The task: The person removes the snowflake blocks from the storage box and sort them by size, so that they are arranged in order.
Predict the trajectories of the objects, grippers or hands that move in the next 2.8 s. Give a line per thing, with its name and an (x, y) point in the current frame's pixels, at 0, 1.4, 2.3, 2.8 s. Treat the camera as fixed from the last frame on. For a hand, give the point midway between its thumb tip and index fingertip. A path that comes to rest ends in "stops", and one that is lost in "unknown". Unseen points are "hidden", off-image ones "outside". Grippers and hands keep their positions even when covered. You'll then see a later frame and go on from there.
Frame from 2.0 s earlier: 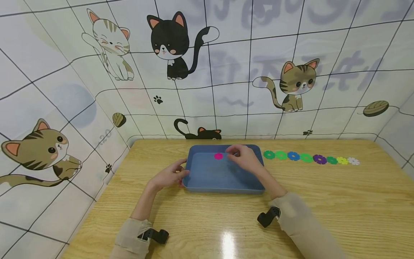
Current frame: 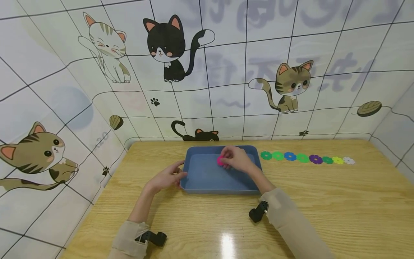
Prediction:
pink snowflake block: (221, 161) (280, 154) (332, 155) (352, 156)
right hand: (224, 159) (284, 153) (336, 152) (358, 153)

